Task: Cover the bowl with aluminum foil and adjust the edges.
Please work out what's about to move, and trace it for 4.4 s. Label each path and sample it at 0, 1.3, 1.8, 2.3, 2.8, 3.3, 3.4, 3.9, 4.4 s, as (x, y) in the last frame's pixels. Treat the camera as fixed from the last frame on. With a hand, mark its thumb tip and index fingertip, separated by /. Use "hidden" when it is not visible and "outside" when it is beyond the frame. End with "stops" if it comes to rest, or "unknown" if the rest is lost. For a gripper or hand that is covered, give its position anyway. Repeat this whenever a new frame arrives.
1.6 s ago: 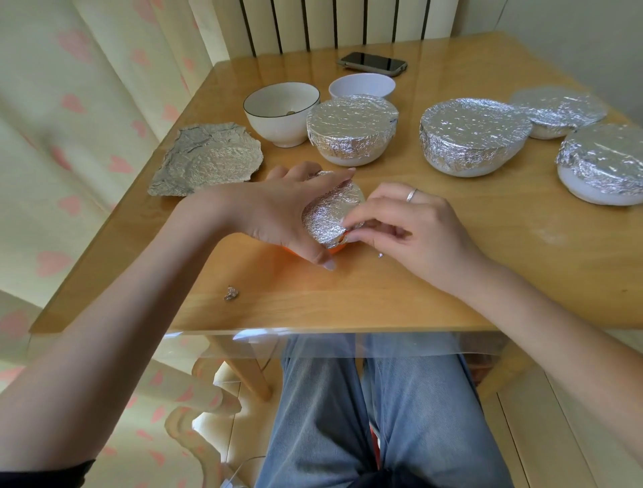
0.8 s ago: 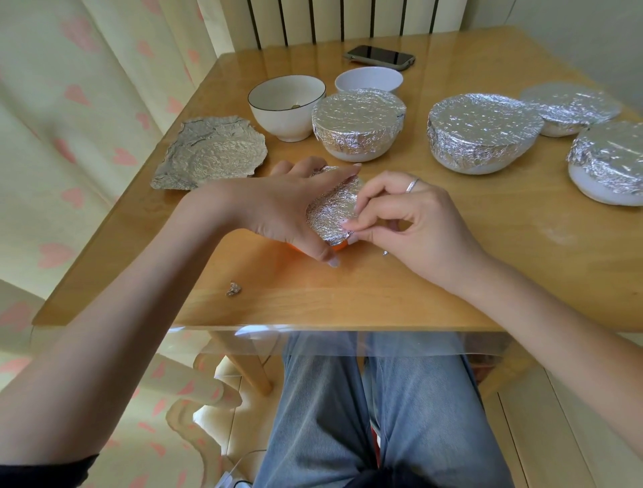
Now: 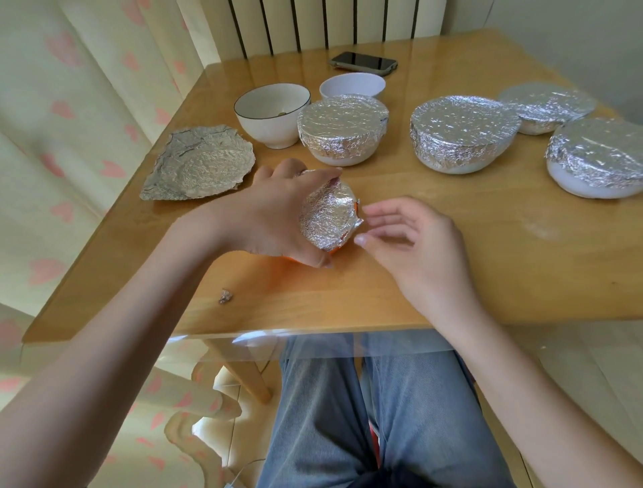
orange bowl: (313, 233) (301, 236) (298, 236) (304, 233) (304, 237) (295, 236) (293, 238) (296, 235) (299, 235)
aluminum foil cover: (320, 213) (306, 214) (304, 216) (306, 210) (306, 216) (296, 216) (294, 217) (296, 216) (303, 216)
crumpled foil scrap: hidden hidden hidden hidden hidden hidden (335, 216) (336, 222) (387, 204)
left hand: (333, 267)/(344, 165) (348, 263)/(347, 147) (316, 273)/(358, 209) (324, 264)/(354, 138) (299, 276)/(348, 195) (283, 279)/(333, 193) (284, 281)/(336, 188) (296, 272)/(340, 203) (313, 271)/(351, 203)
right hand: (354, 240)/(362, 213) (382, 217)/(371, 202) (352, 232)/(373, 204) (385, 204)/(368, 185) (331, 234)/(336, 190) (313, 235)/(324, 195) (329, 214)/(328, 203) (334, 225)/(336, 223) (393, 207)/(375, 191)

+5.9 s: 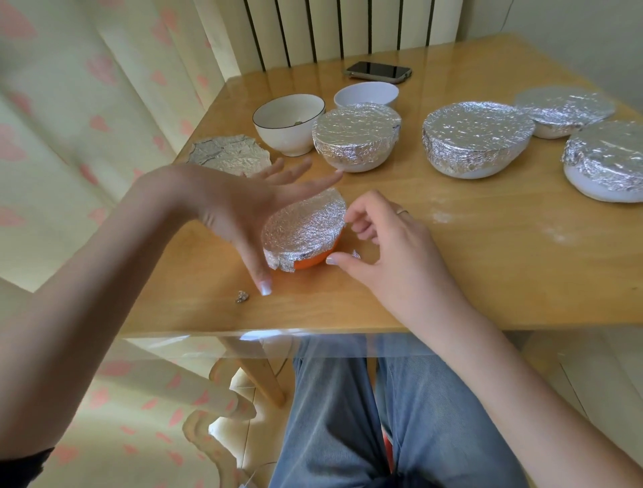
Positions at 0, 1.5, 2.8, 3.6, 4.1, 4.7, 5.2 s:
orange bowl: (303, 244) (318, 239) (319, 237) (313, 239) (314, 240) (311, 239) (304, 242)
aluminum foil cover: (301, 223) (323, 226) (324, 224) (322, 224) (322, 226) (320, 224) (307, 221)
left hand: (270, 298)/(340, 169) (312, 286)/(375, 217) (316, 278)/(374, 212) (313, 291)/(380, 211) (319, 285)/(379, 219) (315, 279)/(376, 216) (333, 275)/(354, 157)
right hand: (326, 260)/(348, 224) (329, 261)/(349, 266) (337, 242)/(402, 249) (305, 276)/(350, 257) (318, 256)/(351, 266) (334, 250)/(390, 244) (357, 253)/(392, 253)

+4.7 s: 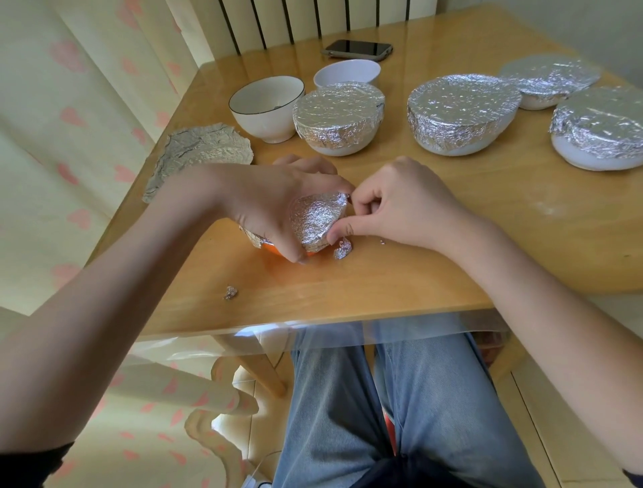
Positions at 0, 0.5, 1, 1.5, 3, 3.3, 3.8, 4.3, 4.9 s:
orange bowl: (298, 227) (291, 231) (291, 231) (295, 235) (295, 228) (292, 227) (286, 226) stops
aluminum foil cover: (306, 211) (294, 209) (294, 206) (295, 208) (298, 210) (294, 208) (289, 207) stops
left hand: (306, 269)/(364, 199) (324, 264)/(338, 139) (327, 218)/(350, 176) (320, 199)/(353, 199) (321, 241)/(339, 198) (313, 239)/(339, 191) (305, 234)/(332, 186) (303, 236)/(327, 189) (300, 234)/(327, 171)
right hand: (323, 237)/(380, 228) (347, 240)/(383, 236) (353, 229)/(362, 235) (352, 224)/(360, 228) (322, 228)/(347, 227) (313, 242)/(344, 222) (318, 246)/(336, 228) (334, 221)/(347, 221) (341, 238)/(323, 183)

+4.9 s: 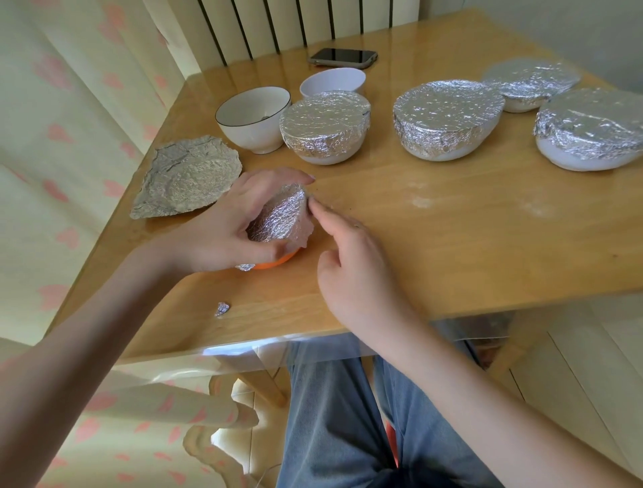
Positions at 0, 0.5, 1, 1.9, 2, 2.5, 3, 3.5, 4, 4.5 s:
aluminum foil cover: (274, 217) (274, 218) (280, 219) (289, 221) stops
left hand: (290, 247)/(315, 182) (290, 247)/(313, 183) (296, 252)/(317, 182) (300, 256)/(322, 200) (301, 255)/(321, 201) (306, 258)/(323, 200) (305, 257)/(325, 198) (303, 256)/(321, 199) (306, 255)/(322, 197) (304, 258)/(326, 201)
right hand: (332, 248)/(312, 194) (331, 257)/(312, 193) (331, 246)/(310, 188) (315, 250)/(324, 221) (305, 251)/(321, 224) (310, 242)/(342, 224) (318, 233)/(338, 205) (318, 210)/(335, 201) (306, 246)/(330, 220) (310, 238)/(340, 209)

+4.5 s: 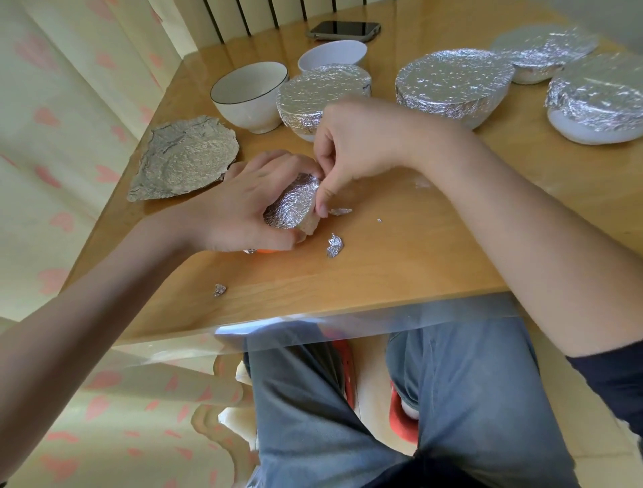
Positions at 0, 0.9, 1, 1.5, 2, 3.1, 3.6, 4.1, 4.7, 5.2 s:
aluminum foil cover: (284, 200) (284, 203) (283, 202) (283, 202) (282, 202) (283, 202) (282, 200) (277, 199) (266, 199) (269, 199)
left hand: (301, 238)/(323, 180) (305, 243)/(331, 179) (304, 242)/(328, 180) (303, 240)/(332, 177) (301, 242)/(331, 178) (302, 243)/(327, 182) (311, 249)/(324, 142) (234, 148)/(271, 145) (187, 152)/(243, 156) (176, 160)/(220, 157)
right hand: (306, 218)/(338, 187) (299, 225)/(323, 204) (305, 224)/(328, 210) (325, 197)/(353, 187) (308, 204)/(357, 181) (316, 219)/(337, 200) (368, 189)/(339, 154) (318, 226)/(305, 164) (280, 137)/(266, 158) (290, 118)/(281, 151)

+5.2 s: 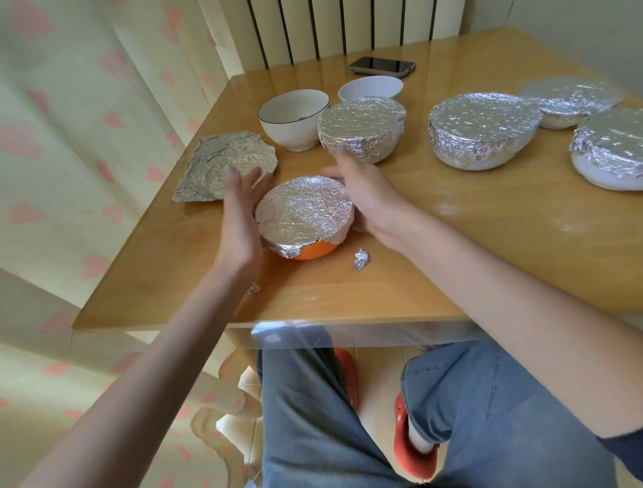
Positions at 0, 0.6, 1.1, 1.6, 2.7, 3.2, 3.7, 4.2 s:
orange bowl: (305, 228) (305, 227) (304, 228) (303, 228) (459, 40) (462, 82) (457, 84) (457, 84)
aluminum foil cover: (304, 211) (303, 208) (302, 209) (302, 210) (462, 15) (464, 66) (456, 57) (456, 57)
left hand: (229, 169)/(263, 170) (215, 187)/(238, 177) (292, 256)/(277, 177) (262, 242)/(253, 186) outside/(422, 36) (421, 55)/(441, 74) (419, 43)/(423, 63) (245, 190)/(242, 184)
right hand: (333, 141)/(319, 169) (364, 174)/(345, 178) (349, 187)/(327, 198) (370, 170)/(358, 179) outside/(501, 19) (500, 43)/(477, 56) (453, 8)/outside (265, 165)/(244, 155)

